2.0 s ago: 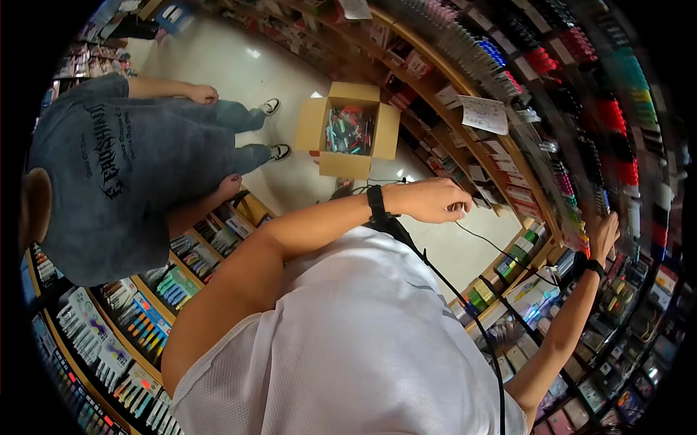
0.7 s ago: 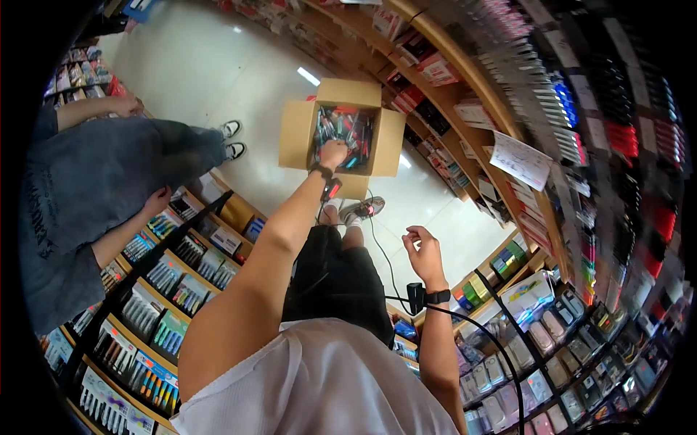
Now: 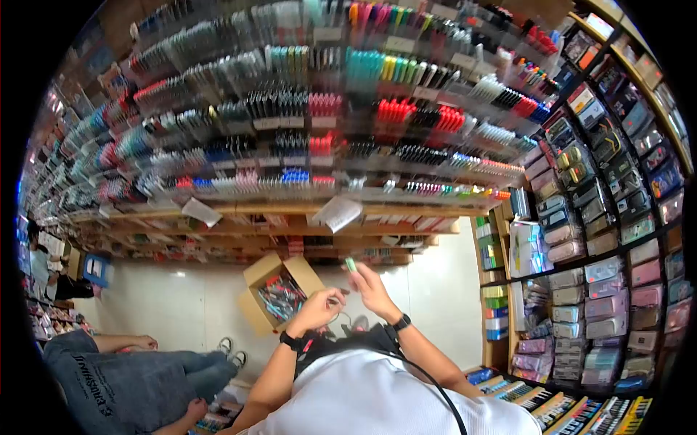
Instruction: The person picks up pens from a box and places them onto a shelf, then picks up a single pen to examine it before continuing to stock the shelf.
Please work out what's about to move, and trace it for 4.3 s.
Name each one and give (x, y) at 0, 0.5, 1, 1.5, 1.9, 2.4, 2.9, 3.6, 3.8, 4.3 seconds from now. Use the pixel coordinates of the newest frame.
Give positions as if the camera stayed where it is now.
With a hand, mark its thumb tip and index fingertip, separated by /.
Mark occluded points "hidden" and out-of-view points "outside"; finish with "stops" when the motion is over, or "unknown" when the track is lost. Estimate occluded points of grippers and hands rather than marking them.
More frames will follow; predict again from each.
light green highlighter pen: (352, 268) (397, 277) (399, 225) (442, 33) (403, 61) hidden hidden hidden hidden hidden
left hand: (340, 304)/(340, 301) (371, 286)/(372, 282) (381, 273)/(381, 269) (411, 106)/(411, 89) (408, 104)/(407, 93) (351, 159)/(350, 148) (285, 306)/(288, 305) (295, 309)/(294, 310) (282, 308)/(285, 308) (314, 302)/(323, 289)
right hand: (353, 269)/(344, 266) (400, 265)/(392, 279) (399, 228)/(395, 225) (434, 31)/(446, 10) (401, 51)/(409, 51) (378, 109)/(387, 99) (308, 307)/(309, 298) (323, 322)/(327, 317) (319, 320)/(323, 315) (322, 260)/(314, 258)

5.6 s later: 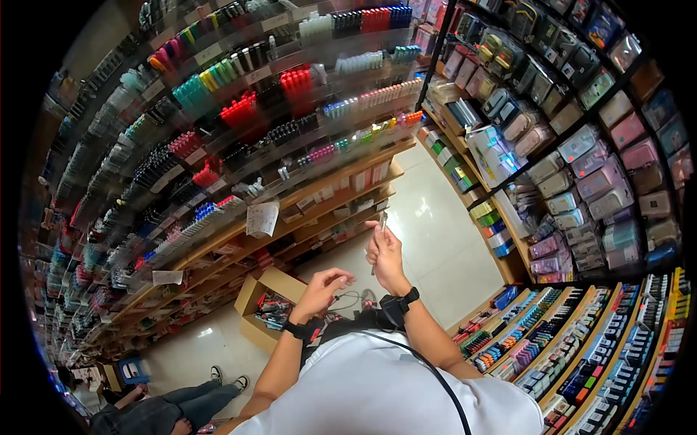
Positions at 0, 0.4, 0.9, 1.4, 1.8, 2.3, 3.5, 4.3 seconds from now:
clear gray-brown pen: (379, 239) (416, 231) (412, 192) (391, 94) (381, 82) (411, 73) hidden hidden
left hand: (345, 276)/(352, 276) (380, 252)/(384, 252) (399, 214)/(402, 216) (400, 166)/(404, 168) (405, 169)/(405, 171) (407, 166)/(410, 170) (401, 178)/(403, 179) (354, 240)/(356, 238)
right hand: (376, 227)/(365, 223) (422, 205)/(415, 227) (412, 184)/(411, 178) (402, 98)/(413, 84) (394, 87)/(403, 73) (419, 77)/(426, 63) (400, 109)/(397, 121) (350, 216)/(358, 216)

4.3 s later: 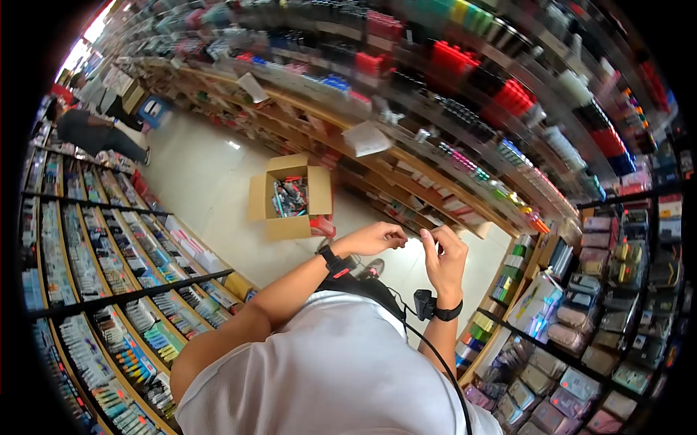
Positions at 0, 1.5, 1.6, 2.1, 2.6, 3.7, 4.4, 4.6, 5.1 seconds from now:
teal pen: hidden hidden hidden (295, 187) (270, 183) (278, 196) (269, 200) (275, 207) (279, 212)
left hand: (403, 241)/(405, 240) (277, 208)/(277, 207) (276, 207)/(275, 206) (281, 196)/(283, 199) (265, 189)/(268, 193) (269, 198)/(273, 201) (270, 201)/(273, 206) stops
right hand: (424, 230)/(429, 237) (313, 231)/(322, 227) (319, 233)/(327, 229) (297, 194)/(300, 191) (274, 166)/(266, 167) (289, 177)/(278, 179) (284, 179)/(275, 194) (289, 179)/(283, 199) (293, 183)/(283, 201)

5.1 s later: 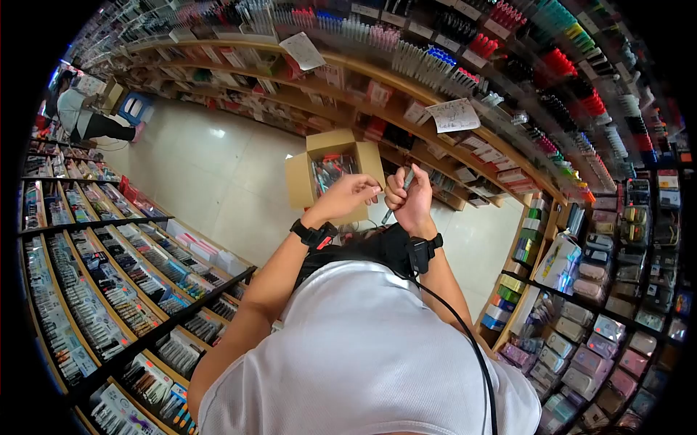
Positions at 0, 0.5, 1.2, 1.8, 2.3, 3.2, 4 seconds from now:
teal pen: (400, 196) (395, 194) (382, 190) (369, 188) (373, 185) (359, 169) (337, 168)
left hand: (377, 188)/(379, 191) (378, 187)/(380, 184) (373, 178)/(377, 171) (360, 166)/(368, 164) (367, 170)/(374, 169) (363, 162)/(370, 160) (337, 148)/(349, 153)
right hand: (415, 162)/(404, 182) (415, 159)/(401, 182) (392, 159)/(380, 168) (364, 169)/(358, 183) (370, 174)/(364, 184) (397, 168)/(392, 162) outside/(520, 429)

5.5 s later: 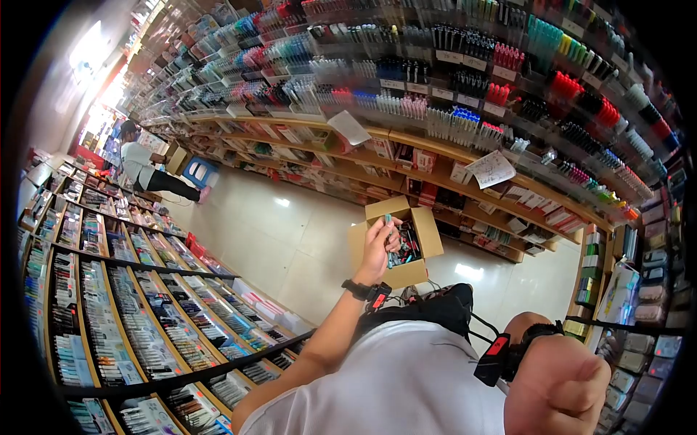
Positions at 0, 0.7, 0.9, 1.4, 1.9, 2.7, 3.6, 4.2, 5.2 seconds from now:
left hand: (390, 220)/(399, 221) (389, 216)/(398, 222) (390, 216)/(395, 224) (375, 212)/(384, 231) (378, 213)/(385, 233) (375, 217)/(379, 239) (382, 215)/(386, 236) stops
right hand: outside outside/(536, 403) outside (500, 333)/(568, 259) (479, 304)/(507, 233) (478, 280)/(485, 235) (456, 336)/(481, 250) outside/(561, 414) outside/(557, 425)

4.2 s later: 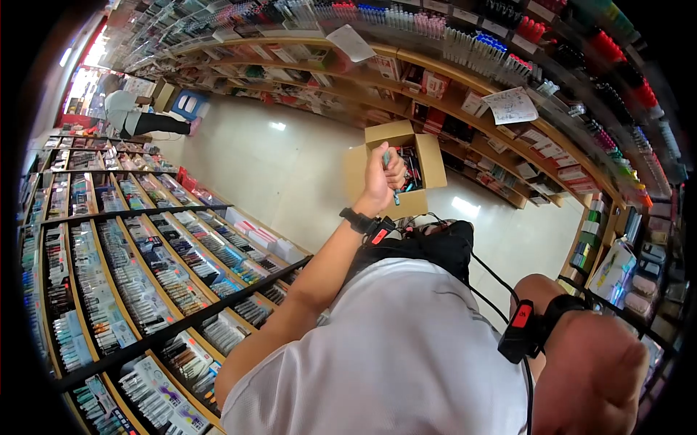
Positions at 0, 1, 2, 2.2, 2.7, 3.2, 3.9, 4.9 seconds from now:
right hand: outside/(576, 432) outside unknown

